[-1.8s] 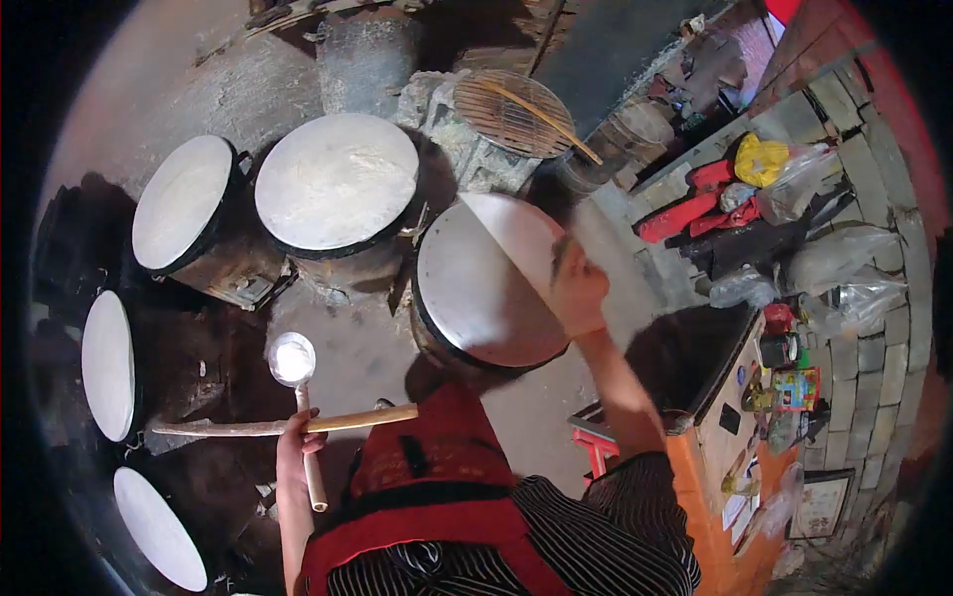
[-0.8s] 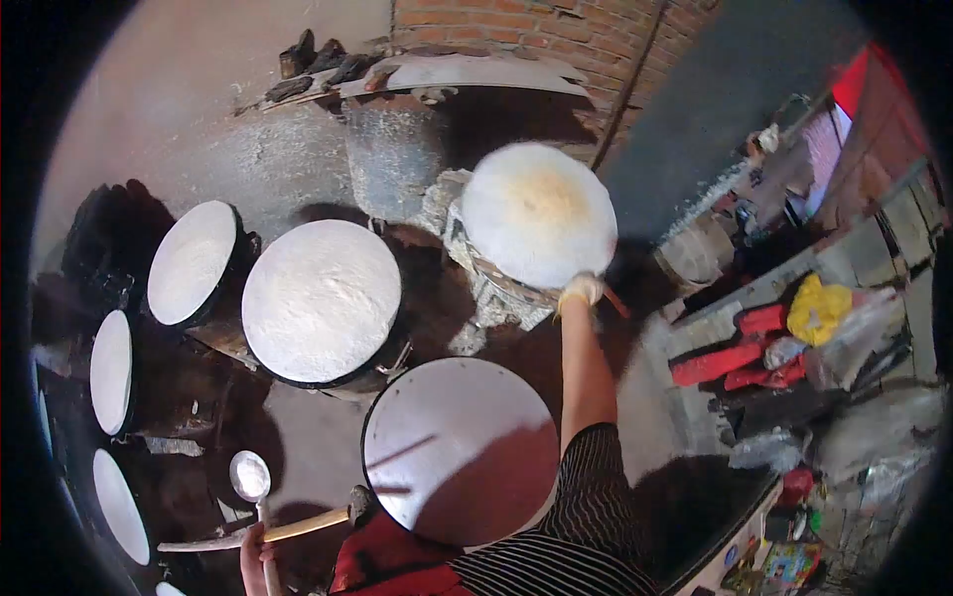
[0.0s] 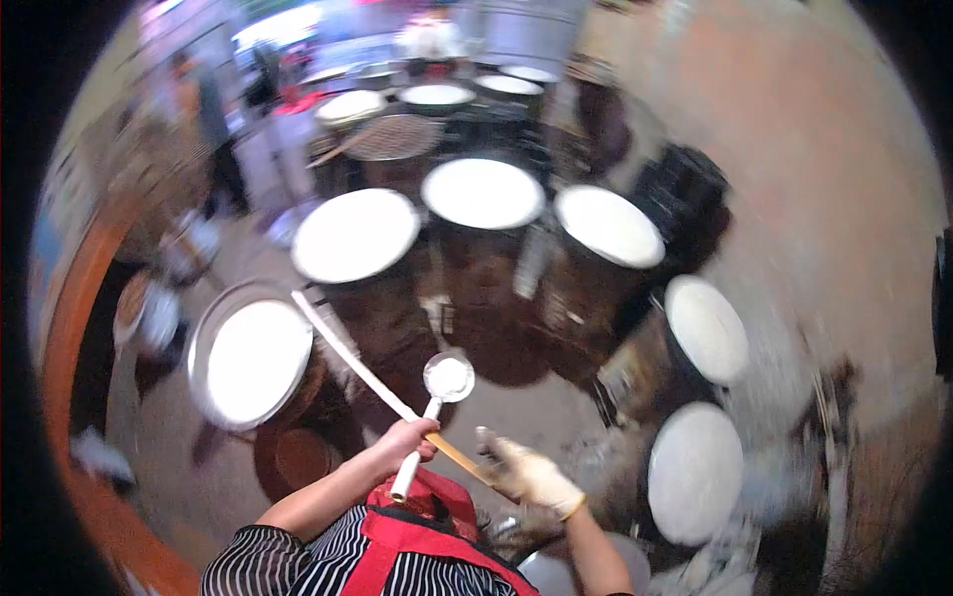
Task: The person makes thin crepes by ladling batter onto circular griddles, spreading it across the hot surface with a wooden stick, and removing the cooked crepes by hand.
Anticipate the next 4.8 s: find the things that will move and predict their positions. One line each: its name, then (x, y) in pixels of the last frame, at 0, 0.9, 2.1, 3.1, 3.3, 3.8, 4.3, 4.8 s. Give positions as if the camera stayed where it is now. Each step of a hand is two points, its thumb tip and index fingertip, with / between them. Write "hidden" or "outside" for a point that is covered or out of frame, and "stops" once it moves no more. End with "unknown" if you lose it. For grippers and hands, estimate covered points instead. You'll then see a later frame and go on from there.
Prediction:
metal ladle with white handle: (433, 407) (263, 367) (155, 319) outside outside outside outside (492, 530)
flat wooden spreading stick: (395, 402) (252, 345) (202, 309) outside outside outside outside outside
left hand: (440, 421)/(437, 428) (269, 373)/(269, 375) (154, 329)/(160, 336) outside outside outside outside (457, 540)/(447, 530)
right hand: (497, 471)/(494, 441) (282, 360)/(266, 342) (246, 394)/(234, 359) outside outside outside outside outside

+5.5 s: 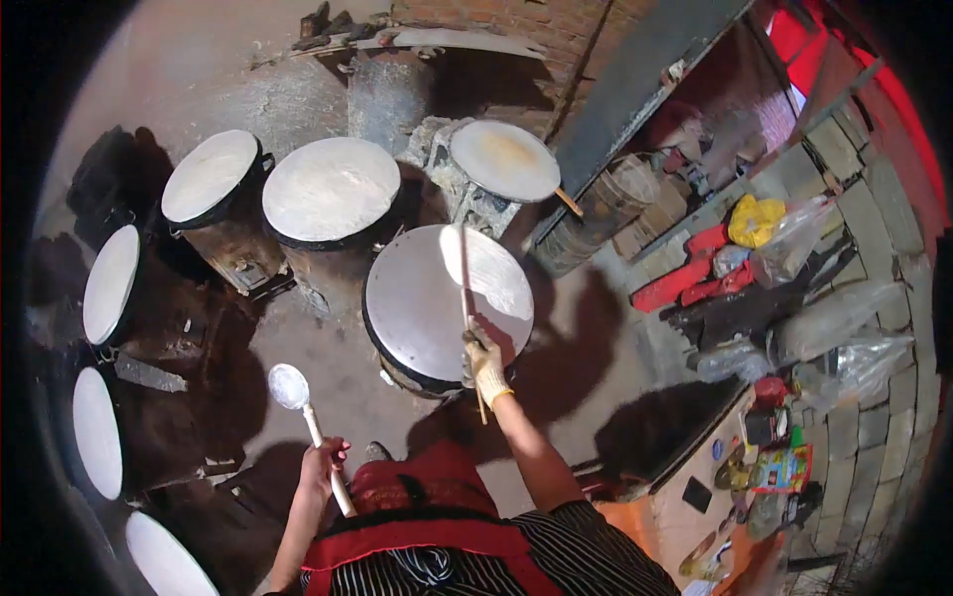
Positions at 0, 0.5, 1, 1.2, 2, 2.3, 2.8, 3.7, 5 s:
metal ladle with white handle: (310, 417) (353, 438) (386, 458) (394, 467) (404, 458) (369, 434) (266, 503) (327, 486) (402, 442)
flat wooden spreading stick: (469, 320) (480, 306) (495, 309) (522, 301) (519, 338) (482, 385) (360, 312) (476, 375) (522, 364)
left hand: (334, 442)/(337, 441) (380, 447)/(384, 449) (408, 460)/(415, 457) (413, 466)/(421, 461) (422, 459)/(427, 458) (384, 456)/(390, 451) (290, 521)/(299, 517) (350, 507)/(358, 504) (414, 467)/(415, 470)
right hand: (467, 340)/(467, 328) (490, 339)/(486, 322) (532, 329)/(526, 338) (544, 324)/(535, 320) (569, 368)/(556, 357) (538, 441)/(529, 424) (347, 345)/(354, 333) (482, 416)/(477, 411) (498, 397)/(502, 383)

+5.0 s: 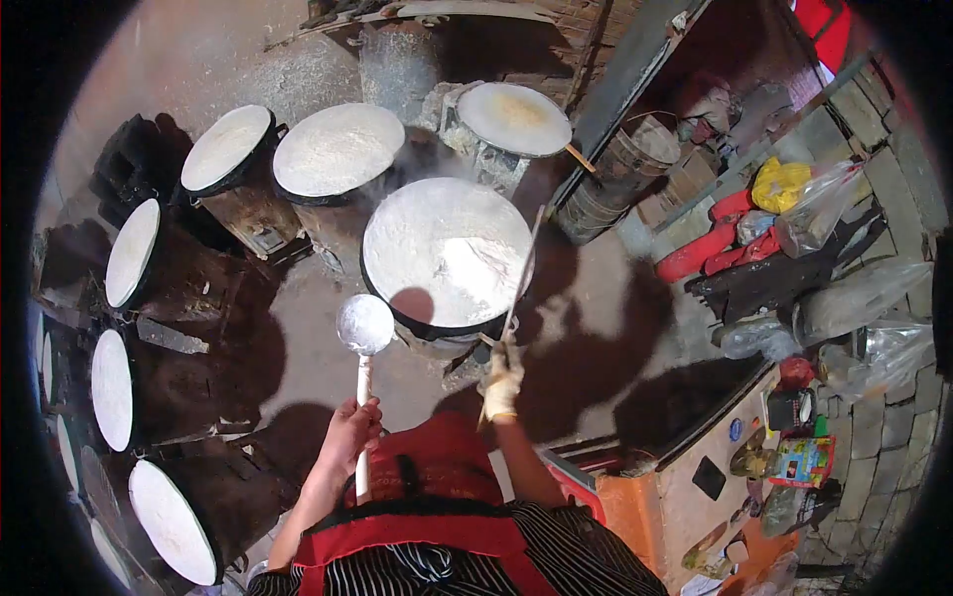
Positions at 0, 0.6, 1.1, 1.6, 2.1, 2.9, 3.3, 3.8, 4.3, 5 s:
metal ladle with white handle: (363, 372) (371, 320) (376, 311) (304, 383) (200, 467) (196, 533) (230, 556) (185, 558) (124, 523) (130, 492)
flat wooden spreading stick: (512, 310) (475, 324) (504, 319) (464, 318) (212, 340) (187, 533) (212, 558) hidden (74, 428) (115, 448)
thin round crepe: (173, 521) (173, 521) (173, 521) (173, 521) (173, 521) (173, 521) (173, 521) (102, 512) (107, 486) (108, 487)
left hand: (373, 400)/(376, 404) (378, 344)/(377, 349) (380, 328)/(384, 329) (315, 397)/(315, 403) (209, 467)/(213, 470) (193, 521)/(197, 520) (226, 545)/(227, 543) (185, 552)/(184, 548) (122, 514)/(123, 512) (136, 489)/(138, 493)
right hand: (485, 344)/(490, 330) (489, 380)/(490, 362) (497, 359)/(491, 348) (488, 378)/(484, 364) (272, 370)/(266, 368) (173, 480)/(166, 482) (183, 511)/(178, 513) unknown

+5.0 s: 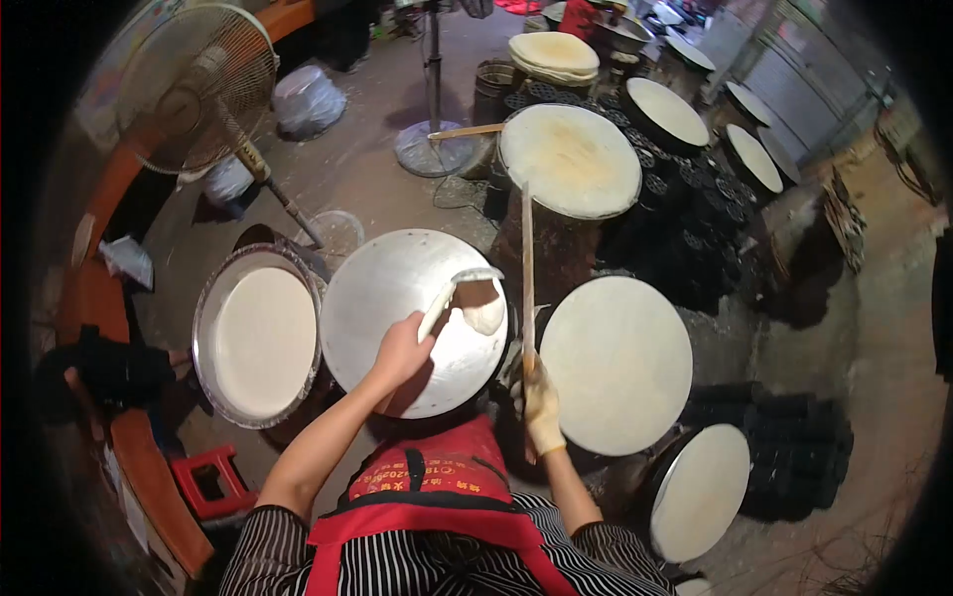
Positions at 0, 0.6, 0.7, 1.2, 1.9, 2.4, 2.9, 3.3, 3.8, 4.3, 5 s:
metal ladle with white handle: (441, 304) (322, 288) (296, 304) (247, 421) (296, 467) (324, 505) (321, 514) (316, 514) (267, 471) (223, 513) (254, 508)
flat wooden spreading stick: (529, 320) (414, 367) (423, 392) (379, 353) (409, 340) (412, 355) (411, 365) (414, 396) (418, 455) (301, 344) (313, 430)
left hand: (425, 336)/(423, 326) (306, 320)/(307, 306) (294, 340)/(295, 333) (256, 431)/(252, 441) (312, 467)/(314, 476) (336, 497)/(341, 505) (335, 509)/(341, 515) (331, 508)/(336, 514) (281, 481)/(287, 483) (235, 520)/(240, 520) (265, 518)/(274, 514)
right hand: (533, 366)/(533, 354) (405, 407)/(422, 389) (407, 423)/(413, 410) (379, 392)/(393, 372) (435, 388)/(437, 368) (460, 386)/(451, 370) (482, 375)/(471, 364) (503, 417)/(489, 404) (466, 523)/(463, 500) (290, 368)/(287, 371) (329, 466)/(331, 451)

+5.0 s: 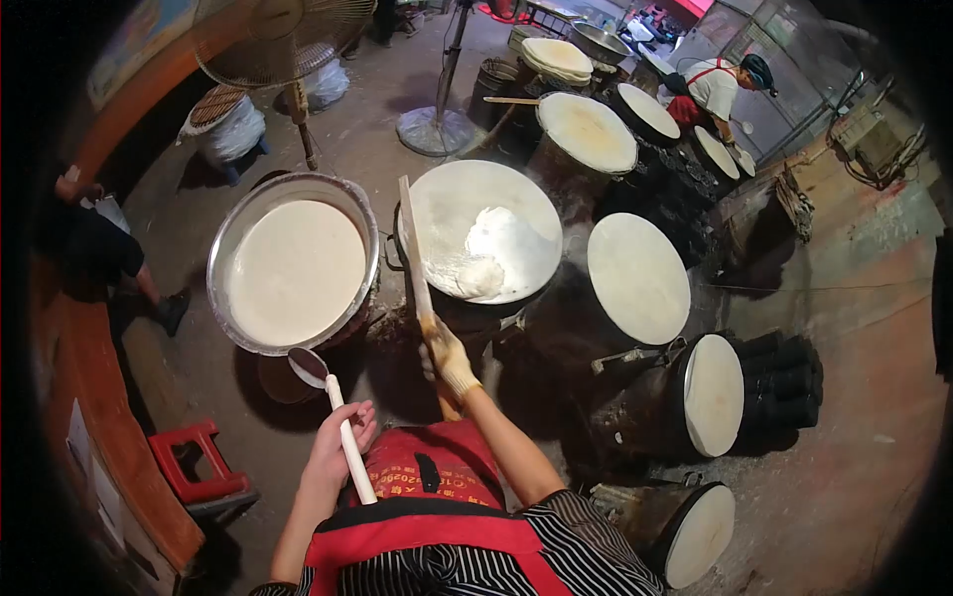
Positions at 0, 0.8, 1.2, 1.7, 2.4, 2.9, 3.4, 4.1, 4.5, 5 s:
metal ladle with white handle: (335, 398) (445, 360) (470, 352) (467, 333) (444, 342) (451, 348) (472, 337) (473, 273) (446, 261) (417, 360)
flat wooden spreading stick: (421, 295) (534, 292) (554, 289) (545, 251) (521, 265) (539, 258) (544, 265) (517, 296) (526, 288) (494, 335)
left hand: (354, 406)/(361, 404) (464, 366)/(464, 366) (493, 360)/(493, 366) (481, 346)/(482, 352) (458, 359)/(454, 364) (464, 363)/(460, 368) (483, 352)/(480, 357) (489, 284)/(482, 283) (446, 267)/(450, 274) (420, 361)/(422, 370)
right hand: (438, 332)/(435, 321) (554, 329)/(544, 329) (581, 319)/(576, 326) (560, 281)/(561, 264) (533, 293)/(536, 280) (557, 293)/(557, 279) (579, 306)/(573, 290) (525, 347)/(526, 331) (528, 348)/(533, 327) (511, 392)/(524, 369)

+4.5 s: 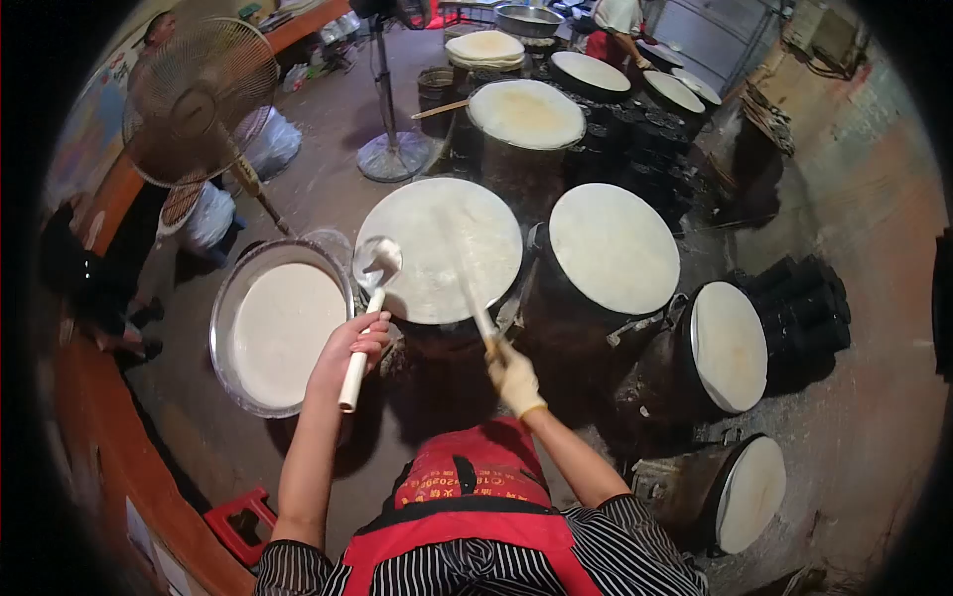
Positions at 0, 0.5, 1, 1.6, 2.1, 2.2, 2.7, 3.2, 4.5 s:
metal ladle with white handle: (372, 307) (385, 399) (648, 392) (727, 376) (735, 370) (733, 368) (709, 353) (670, 352) (658, 357)
flat wooden spreading stick: (475, 302) (447, 360) (624, 393) (717, 385) (726, 382) (724, 381) (704, 375) (663, 371) (660, 384)
thin round crepe: (750, 493) (750, 493) (750, 493) (753, 492) (775, 476) (793, 474) (780, 322) (714, 359) (722, 217)
thin round crepe: (728, 346) (728, 346) (728, 346) (728, 346) (728, 346) (728, 346) (728, 346) (728, 346) (720, 226)
left hand: (375, 313)/(378, 318) (388, 400)/(391, 408) (639, 401)/(639, 407) (720, 372)/(727, 385) (729, 368)/(734, 379) (727, 368)/(732, 378) (705, 362)/(707, 367) (668, 358)/(670, 363) (665, 370)/(662, 367)
right hand: (492, 361)/(494, 338) (478, 410)/(489, 384) (691, 416)/(689, 412) (757, 479)/(767, 474) (814, 492)/(818, 492) (838, 471)/(844, 469) (795, 347)/(799, 348) (726, 404)/(732, 396) (768, 198)/(765, 192)

